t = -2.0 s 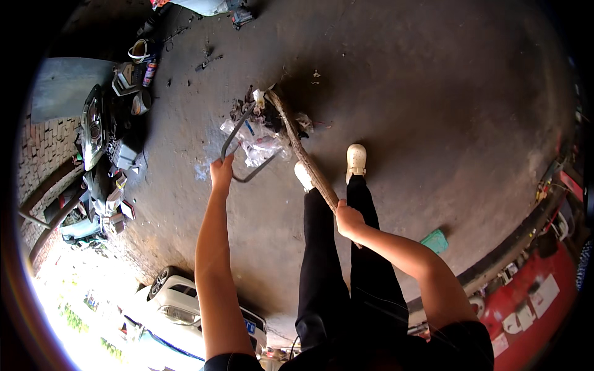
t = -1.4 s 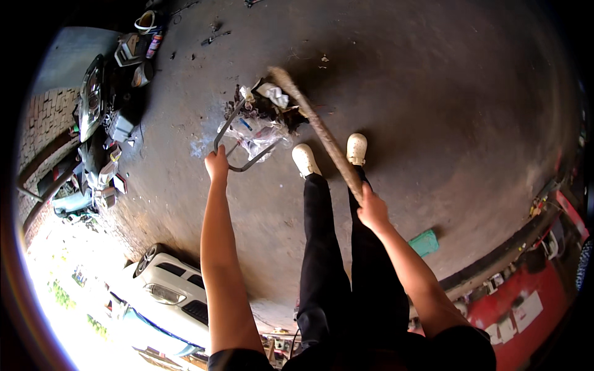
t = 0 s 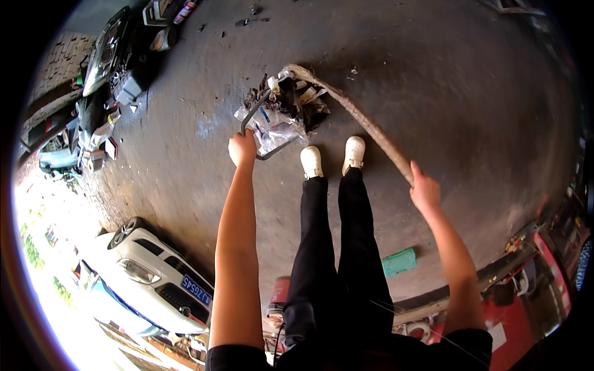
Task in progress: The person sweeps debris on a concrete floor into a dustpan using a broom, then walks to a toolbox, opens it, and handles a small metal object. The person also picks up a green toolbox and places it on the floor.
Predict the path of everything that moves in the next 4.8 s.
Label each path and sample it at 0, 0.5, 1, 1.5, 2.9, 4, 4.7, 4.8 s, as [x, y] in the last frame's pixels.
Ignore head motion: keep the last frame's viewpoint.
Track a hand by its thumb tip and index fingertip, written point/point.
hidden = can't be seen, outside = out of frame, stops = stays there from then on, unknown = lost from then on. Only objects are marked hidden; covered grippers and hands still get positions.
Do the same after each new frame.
straw broom with wrapped handle: [355, 112] [362, 84] [335, 83] [366, 120] [322, 166] [323, 303] [326, 326] [327, 324]
metal dustpan with tall loop handle: [269, 128] [273, 128] [271, 126] [271, 127] [261, 172] [331, 297] [349, 324] [350, 322]
pile of rags, paper and plastic debris: [290, 102] [294, 100] [290, 99] [290, 103] [259, 145] [322, 300] [344, 327] [345, 325]
left hand: [248, 129]/[244, 140] [249, 133]/[245, 145] [247, 134]/[245, 145] [248, 133]/[247, 143] [259, 202]/[264, 209] [333, 297]/[337, 290] [355, 324]/[356, 322] [356, 323]/[357, 321]
right hand: [415, 187]/[414, 163] [430, 146]/[421, 122] [391, 126]/[383, 111] [412, 210]/[417, 181] [386, 228]/[383, 197] [344, 304]/[329, 291] [314, 326]/[309, 321] [316, 325]/[311, 321]

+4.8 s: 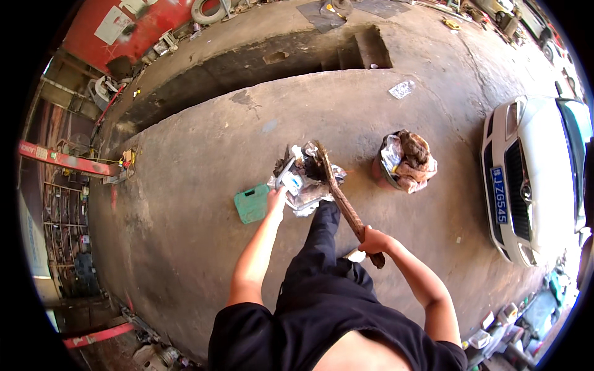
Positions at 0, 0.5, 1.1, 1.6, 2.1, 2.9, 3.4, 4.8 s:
straw broom with wrapped handle: [341, 199] [345, 129] [376, 89] [377, 91] [391, 89] [426, 86] [377, 97] [382, 103]
metal dustpan with tall loop handle: [297, 185] [312, 119] [356, 72] [363, 70] stops
pile of rags, paper and plastic debris: [306, 167] [321, 109] [363, 68] [371, 68] stops
left hand: [285, 187]/[285, 195] [305, 120]/[305, 127] [355, 75]/[352, 79] [361, 68]/[356, 72] stops
right hand: [360, 247]/[367, 233] [355, 170]/[366, 165] [375, 111]/[384, 113] [372, 105]/[381, 109] [394, 106]/[401, 104] [431, 107]/[434, 103] [386, 121]/[391, 118] [381, 120]/[390, 122]

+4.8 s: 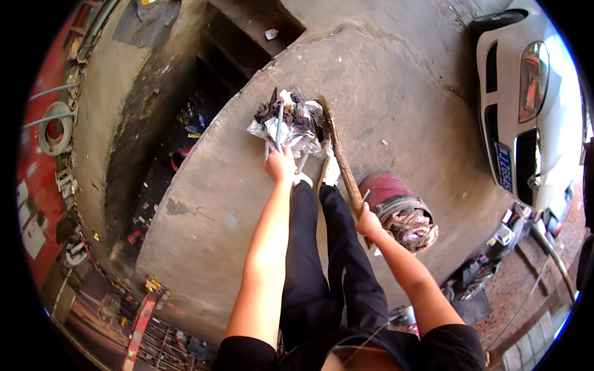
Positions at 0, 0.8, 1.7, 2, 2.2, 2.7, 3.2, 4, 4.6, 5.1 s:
straw broom with wrapped handle: [341, 160] [331, 158] [314, 162] [290, 166] [289, 168] [305, 179] [332, 186] [241, 114] [313, 178] [284, 216]
metal dustpan with tall loop handle: [288, 133] [283, 133] [283, 139] [262, 151] [260, 151] [260, 157] [281, 191] [287, 192] [280, 192] [262, 189]
pile of rags, paper and plastic debris: [292, 116] [282, 120] [280, 124] [258, 139] [257, 139] [259, 142] [274, 170] [281, 168] [275, 176] [265, 171]
left hand: [284, 146]/[282, 155] [300, 144]/[300, 153] [306, 133]/[310, 146] [259, 144]/[272, 152] [251, 146]/[265, 155] [260, 178]/[267, 182] [270, 224]/[280, 225] [272, 218]/[284, 221] [278, 213]/[286, 218] [258, 205]/[257, 215]
right hand: [359, 224]/[368, 204] [349, 200]/[357, 198] [336, 166]/[340, 161] [307, 169]/[309, 167] [308, 170]/[312, 167] [345, 197]/[346, 188] [390, 210]/[386, 194] [291, 89]/[266, 89] [372, 195]/[355, 171] [304, 235]/[309, 236]

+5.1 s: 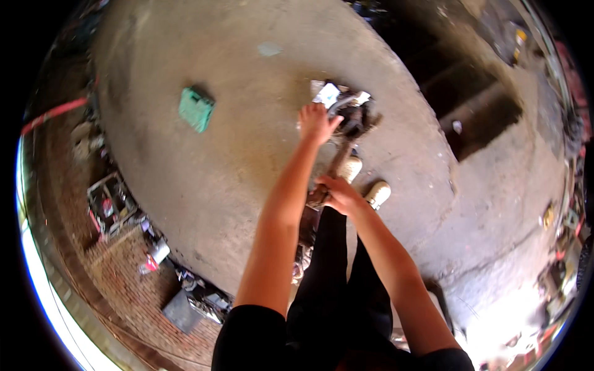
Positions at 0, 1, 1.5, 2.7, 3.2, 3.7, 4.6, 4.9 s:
straw broom with wrapped handle: [341, 158] [400, 175] [334, 143] hidden hidden hidden [410, 139] [410, 139]
pile of rags, paper and plastic debris: [342, 104] [329, 103] stops
left hand: [337, 116]/[320, 110] [302, 244]/[302, 244] [286, 236]/[290, 236] [180, 211]/[184, 213] [204, 232]/[208, 236] [133, 209]/[136, 209] [114, 185]/[115, 185] [129, 172]/[130, 173]
right hand: [318, 181]/[317, 186] [396, 196]/[397, 202] [344, 139]/[340, 150] [214, 51]/[227, 47] [176, 83]/[178, 83] [136, 111]/[137, 112] [152, 145]/[156, 145] [170, 122]/[175, 117]

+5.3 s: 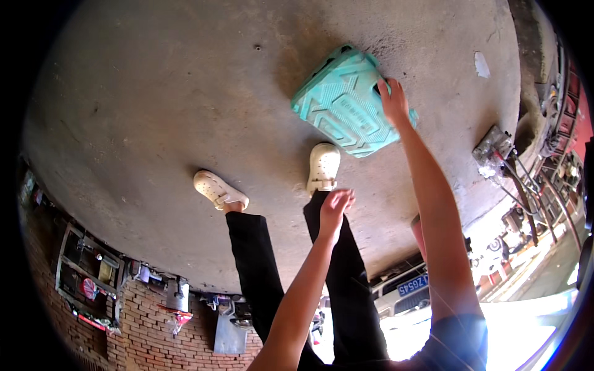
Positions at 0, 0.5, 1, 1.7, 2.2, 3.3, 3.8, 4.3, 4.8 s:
green plastic toolbox: [351, 104] [352, 109] [351, 116] [356, 116] [259, 201] [121, 301] [130, 279] [158, 253] [161, 264]
left hand: [347, 197]/[348, 191] [381, 169]/[369, 153] [395, 150]/[377, 131] [397, 167]/[384, 134] [255, 356]/[221, 319] [114, 352]/[117, 347] [131, 327]/[135, 325] [154, 291]/[157, 290] [177, 287]/[179, 286]
right hand: [384, 86]/[388, 84] [377, 90]/[393, 71] [385, 103]/[389, 94] [392, 99]/[387, 97] [344, 169]/[341, 169] [112, 297]/[112, 292] [122, 271]/[122, 270] [143, 248]/[143, 244] [139, 253]/[140, 250]

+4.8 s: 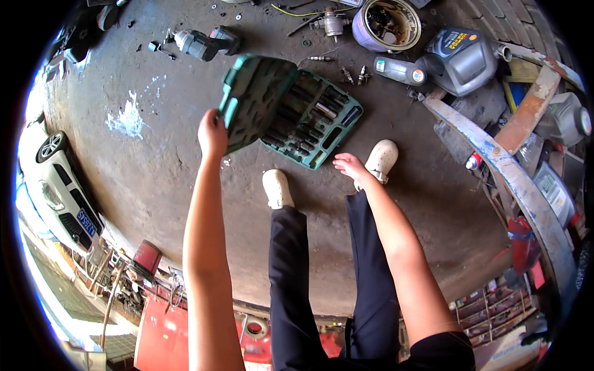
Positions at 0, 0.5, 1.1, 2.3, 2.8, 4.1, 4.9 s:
green plastic toolbox: [290, 109] [273, 109] stops
thin black zip tie: hidden hidden hidden [168, 73] [295, 214] hidden hidden
left hand: [222, 117]/[218, 111] [259, 176]/[251, 166] [298, 213]/[301, 210] [278, 200]/[282, 196] [285, 203]/[296, 198] unknown
right hand: [337, 160]/[335, 159] [329, 147]/[331, 141] [296, 135]/[304, 127] [161, 71]/[167, 73] [295, 215]/[295, 222] unknown

